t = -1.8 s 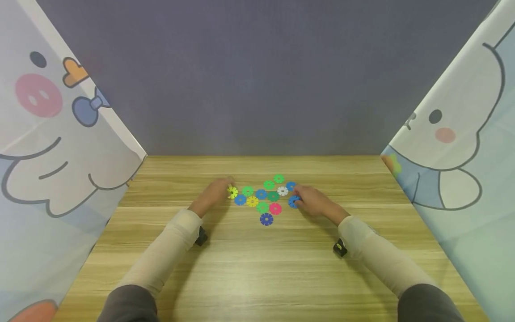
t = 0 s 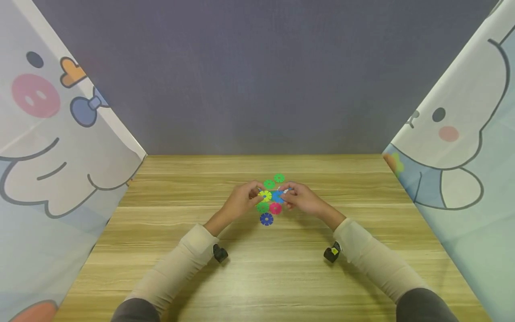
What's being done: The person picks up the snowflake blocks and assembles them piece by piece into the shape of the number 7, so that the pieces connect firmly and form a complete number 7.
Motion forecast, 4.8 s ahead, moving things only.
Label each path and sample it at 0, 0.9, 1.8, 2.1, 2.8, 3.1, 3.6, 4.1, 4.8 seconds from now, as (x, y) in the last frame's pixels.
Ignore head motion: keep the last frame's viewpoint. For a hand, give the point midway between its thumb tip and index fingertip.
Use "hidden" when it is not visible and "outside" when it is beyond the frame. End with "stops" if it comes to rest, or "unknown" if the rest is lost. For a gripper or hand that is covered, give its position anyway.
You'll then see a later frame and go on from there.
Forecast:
blue snowflake block: (278, 196) (276, 197) (276, 199) (274, 199) (270, 197) stops
right hand: (279, 196) (278, 196) (277, 198) (275, 198) (277, 197) (277, 204) (276, 210) stops

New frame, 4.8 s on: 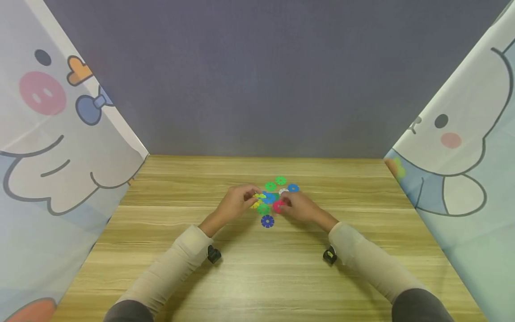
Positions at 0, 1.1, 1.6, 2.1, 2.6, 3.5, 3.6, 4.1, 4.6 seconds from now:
pink snowflake block: (278, 207) (281, 198) (281, 198) (282, 200) (279, 197) (276, 195) stops
right hand: (278, 211) (281, 203) (280, 205) (280, 206) (278, 204) (279, 203) (279, 202) stops

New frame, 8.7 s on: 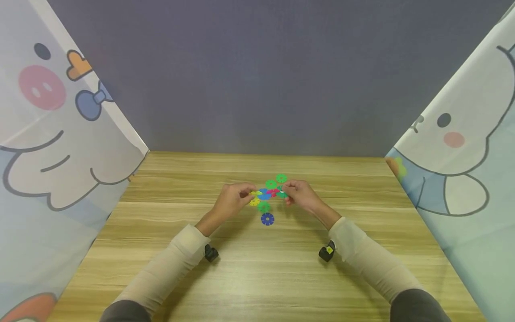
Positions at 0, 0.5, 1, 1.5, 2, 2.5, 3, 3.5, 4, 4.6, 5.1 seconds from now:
lime yellow snowflake block: (256, 193) (255, 193) (253, 191) (254, 192) (253, 193) (253, 202) (253, 211) (250, 215) (248, 218) stops
blue snowflake block: (265, 194) (264, 194) (262, 193) (263, 193) (263, 195) (262, 201) (261, 206) (258, 209) (255, 211) stops
pink snowflake block: (274, 191) (272, 191) (271, 190) (272, 190) (271, 192) (269, 193) (269, 198) (266, 203) (263, 205) stops
dark green snowflake block: (282, 194) (281, 193) (280, 190) (281, 192) (280, 194) (278, 196) (276, 194) (273, 195) (268, 196) stops
blue snowflake block: hidden hidden hidden hidden hidden hidden hidden hidden (293, 186) (296, 186) (284, 192)
left hand: (255, 196) (253, 196) (252, 194) (253, 195) (260, 194) (271, 199) (271, 198) (268, 199) (263, 201) (264, 203) (265, 205)
right hand: (282, 190) (281, 189) (286, 181) (283, 188) (282, 191) (278, 192) (282, 185) (289, 184) (294, 187) (298, 188) (285, 192)

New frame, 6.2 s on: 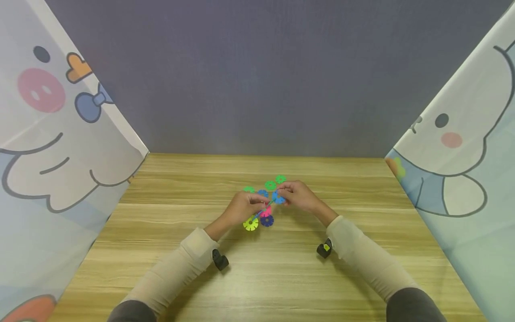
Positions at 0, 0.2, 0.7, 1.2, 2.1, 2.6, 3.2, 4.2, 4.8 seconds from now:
lime yellow snowflake block: (251, 224) (250, 224) (251, 226) (256, 234) (260, 240) (261, 241) (260, 241) (261, 238) (264, 237)
blue snowflake block: (258, 216) (258, 216) (258, 218) (261, 224) (262, 230) (261, 232) (260, 231) (261, 228) (264, 227)
pink snowflake block: (266, 211) (266, 212) (266, 212) (267, 216) (264, 220) (261, 221) (260, 221) (261, 219) (264, 218)
dark green snowflake block: (272, 203) (271, 204) (272, 204) (270, 206) (266, 211) (263, 212) (262, 212) (261, 209) (264, 208)
blue snowflake block: (278, 198) (277, 199) (276, 198) (275, 200) (268, 203) (264, 205) stops
white snowflake block: (283, 192) (283, 192) (283, 192) (283, 192) (283, 192) (283, 192) (284, 191) (275, 199) (276, 200)
left hand: (268, 208) (267, 208) (266, 204) (268, 202) (266, 203) (261, 205) stops
right hand: (276, 195) (274, 197) (273, 195) (270, 194) (278, 183) (285, 190) (286, 193) (275, 204) (276, 207)

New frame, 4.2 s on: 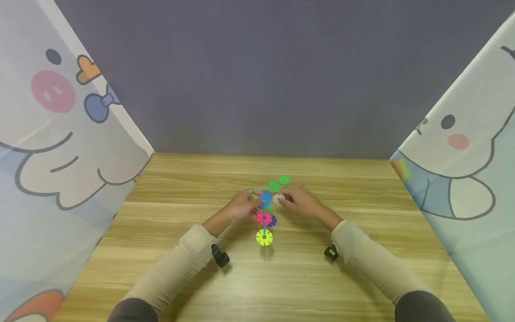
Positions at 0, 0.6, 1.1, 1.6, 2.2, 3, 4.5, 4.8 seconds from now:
right hand: (279, 204) (280, 206) (279, 207) (279, 207) (277, 208) (274, 206) (274, 181) (275, 184)

